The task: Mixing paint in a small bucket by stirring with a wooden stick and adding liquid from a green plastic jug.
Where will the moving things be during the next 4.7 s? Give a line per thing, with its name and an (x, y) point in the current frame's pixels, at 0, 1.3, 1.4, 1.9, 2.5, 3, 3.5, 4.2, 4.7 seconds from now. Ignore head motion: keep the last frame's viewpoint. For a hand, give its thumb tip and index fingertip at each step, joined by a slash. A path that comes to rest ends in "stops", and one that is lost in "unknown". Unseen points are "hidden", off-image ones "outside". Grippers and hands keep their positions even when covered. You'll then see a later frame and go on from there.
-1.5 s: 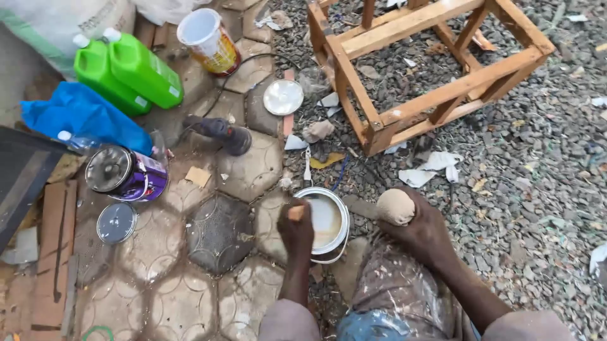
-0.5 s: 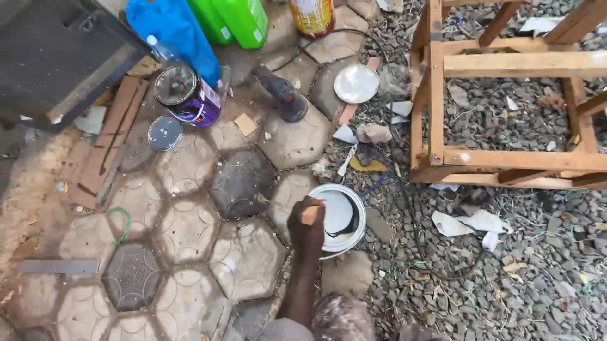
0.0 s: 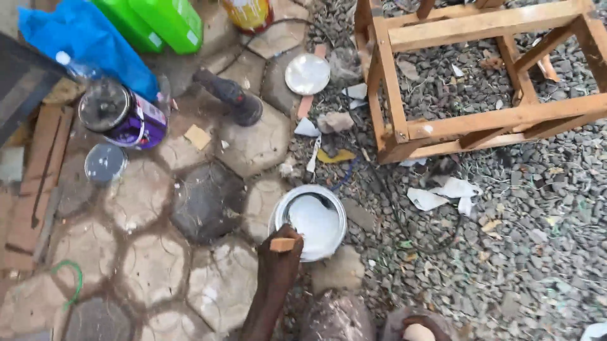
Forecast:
wooden stirring stick: (283, 244) (291, 243) (290, 225) (307, 257) (328, 251) (283, 245) (327, 244) (310, 260) (290, 210)
left hand: (303, 238)/(295, 233) (305, 241)/(301, 244) (309, 222)/(305, 221) (320, 246)/(320, 242) (329, 240)/(330, 229) (301, 234)/(298, 233) (330, 236)/(326, 221) (326, 243)/(327, 239) (295, 197)/(301, 207)
right hand: outside/(405, 326) (348, 235)/(353, 225) (352, 237)/(356, 227) (355, 233)/(358, 221) (348, 235)/(349, 225) (349, 236)/(349, 223) (351, 235)/(354, 223) (351, 238)/(354, 223) (347, 234)/(351, 221)

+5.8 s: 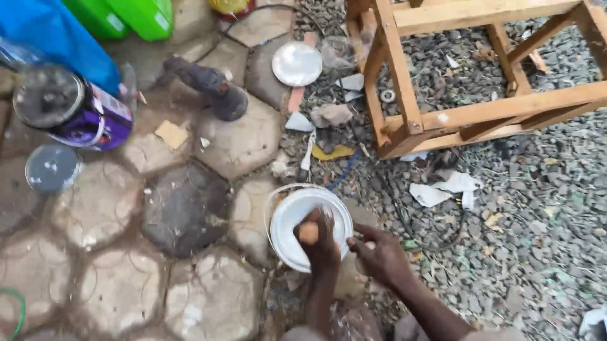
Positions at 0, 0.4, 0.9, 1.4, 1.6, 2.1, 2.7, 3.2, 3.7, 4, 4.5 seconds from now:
wooden stirring stick: (308, 232) (323, 250) (296, 184) (324, 240) (302, 180) (313, 239) (332, 211) (340, 239) (311, 185) (310, 170) (344, 231)
left hand: (325, 211)/(327, 220) (331, 233)/(323, 226) (304, 189)/(308, 197) (332, 221)/(328, 215) (309, 184)/(309, 185) (317, 225)/(317, 217) (338, 197)/(334, 195) (346, 224)/(345, 232) (316, 184)/(323, 184) (317, 180)/(319, 186) (348, 218)/(339, 207)

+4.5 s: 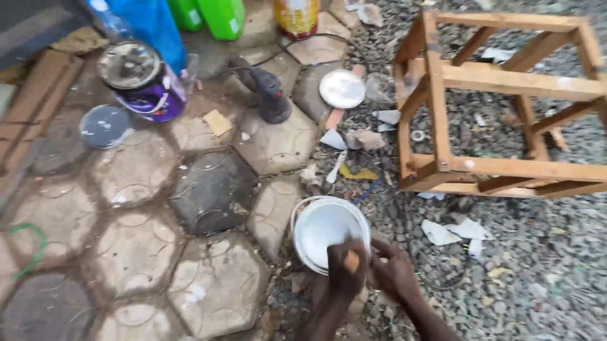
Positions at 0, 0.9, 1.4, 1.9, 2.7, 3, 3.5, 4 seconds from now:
wooden stirring stick: (352, 260) (320, 212) (335, 245) (296, 236) (326, 205) (308, 213) (349, 244) (312, 256)
left hand: (358, 248)/(352, 237) (334, 216)/(333, 214) (350, 233)/(350, 243) (322, 228)/(315, 227) (335, 210)/(328, 201) (329, 215)/(324, 210) (362, 235)/(359, 236) (330, 244)/(321, 242)
right hand: (370, 255)/(369, 244) (373, 265)/(373, 255) (374, 259)/(373, 248) (371, 259)/(370, 245) (375, 259)/(372, 247) stops

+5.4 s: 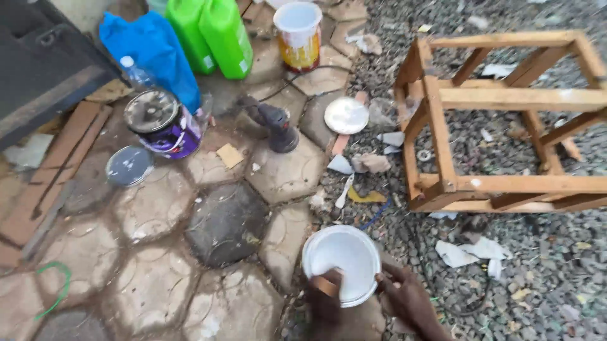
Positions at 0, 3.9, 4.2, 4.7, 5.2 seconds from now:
wooden stirring stick: (325, 284) hidden hidden hidden (340, 261)
green plastic jug: (226, 39) outside outside (192, 82) (258, 179)
white jug cap: hidden outside (239, 16) (215, 85) (238, 122)
round beige sponge: hidden (262, 20) (251, 47) (257, 117) (263, 203)
left hand: (348, 277)/(347, 276) (269, 26)/(252, 23) (258, 34)/(255, 42) unknown

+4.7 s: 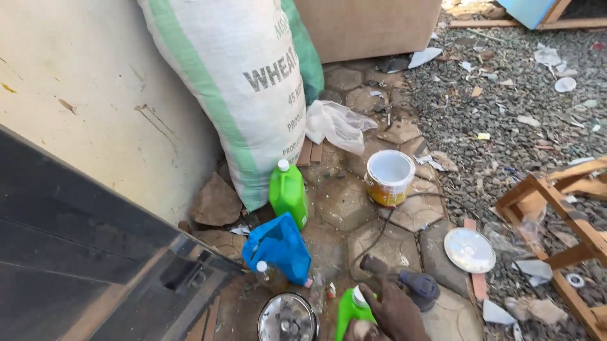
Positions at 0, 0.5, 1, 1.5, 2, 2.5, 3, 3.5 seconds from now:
green plastic jug: (354, 317) outside outside outside outside outside outside outside
white jug cap: (360, 296) outside outside outside outside outside outside outside
round beige sponge: (373, 285) outside outside outside outside outside outside outside
right hand: (366, 296)/(374, 282) outside outside outside outside outside outside outside

